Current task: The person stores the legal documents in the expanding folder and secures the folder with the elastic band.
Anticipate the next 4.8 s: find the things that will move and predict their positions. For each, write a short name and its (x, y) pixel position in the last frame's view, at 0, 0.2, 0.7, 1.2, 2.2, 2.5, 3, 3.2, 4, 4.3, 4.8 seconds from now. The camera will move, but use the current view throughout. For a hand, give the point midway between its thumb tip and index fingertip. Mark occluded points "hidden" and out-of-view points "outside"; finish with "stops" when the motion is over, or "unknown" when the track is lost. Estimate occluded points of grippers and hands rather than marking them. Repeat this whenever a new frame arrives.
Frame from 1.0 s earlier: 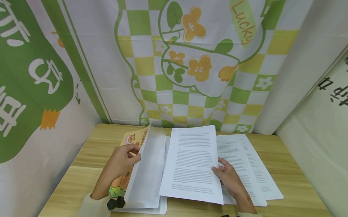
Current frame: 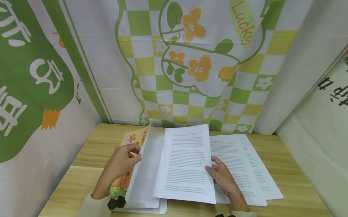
white printed document: (185, 163) (184, 164) (180, 167) (179, 170) (177, 166) (177, 165) (175, 166) (174, 167) (174, 166) (172, 166) (170, 168)
right hand: (208, 160) (206, 162) (203, 166) (203, 168) (200, 163) (199, 162) (199, 164) (198, 166) (197, 163) (195, 163) (192, 163)

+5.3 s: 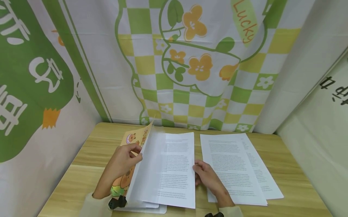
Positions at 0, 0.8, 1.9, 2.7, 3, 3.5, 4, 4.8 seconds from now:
white printed document: (168, 168) (165, 166) (157, 168) (153, 168) (151, 168) stops
right hand: (194, 163) (191, 161) (180, 162) (174, 164) (172, 163) (169, 165) (168, 166) (164, 171)

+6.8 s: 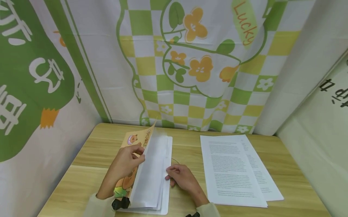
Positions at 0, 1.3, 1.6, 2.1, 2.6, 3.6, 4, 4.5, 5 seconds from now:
right hand: (170, 170) (243, 171) (243, 171) (245, 173) (245, 173) (248, 172) (246, 171) stops

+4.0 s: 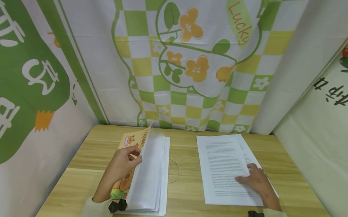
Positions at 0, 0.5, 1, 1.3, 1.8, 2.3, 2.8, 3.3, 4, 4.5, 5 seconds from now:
white printed document: (226, 169) (225, 168) (225, 169) (224, 170) (221, 167) (222, 166) (224, 167) (219, 168) (205, 170) (199, 170) (192, 170)
right hand: (244, 170) (244, 169) (244, 169) (244, 169) (241, 167) (242, 165) (245, 166) (239, 165) (226, 163) (220, 162) (212, 160)

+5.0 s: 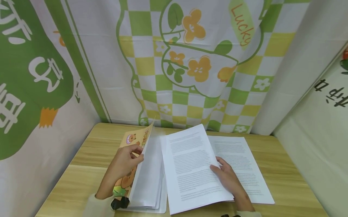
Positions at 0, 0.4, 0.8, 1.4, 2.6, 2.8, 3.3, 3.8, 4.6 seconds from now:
white printed document: (192, 169) (187, 165) (182, 162) (176, 163) (166, 166) (164, 165) (161, 166) (158, 167) (154, 167)
right hand: (212, 159) (206, 157) (202, 155) (197, 157) (190, 158) (189, 160) (186, 161) (181, 163) (174, 163)

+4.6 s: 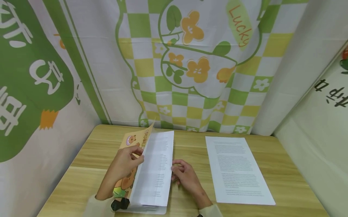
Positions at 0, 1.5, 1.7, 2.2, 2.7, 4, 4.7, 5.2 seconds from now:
right hand: (174, 164) (166, 163) (164, 164) (163, 164) (163, 164) (169, 166) (209, 167) (240, 166)

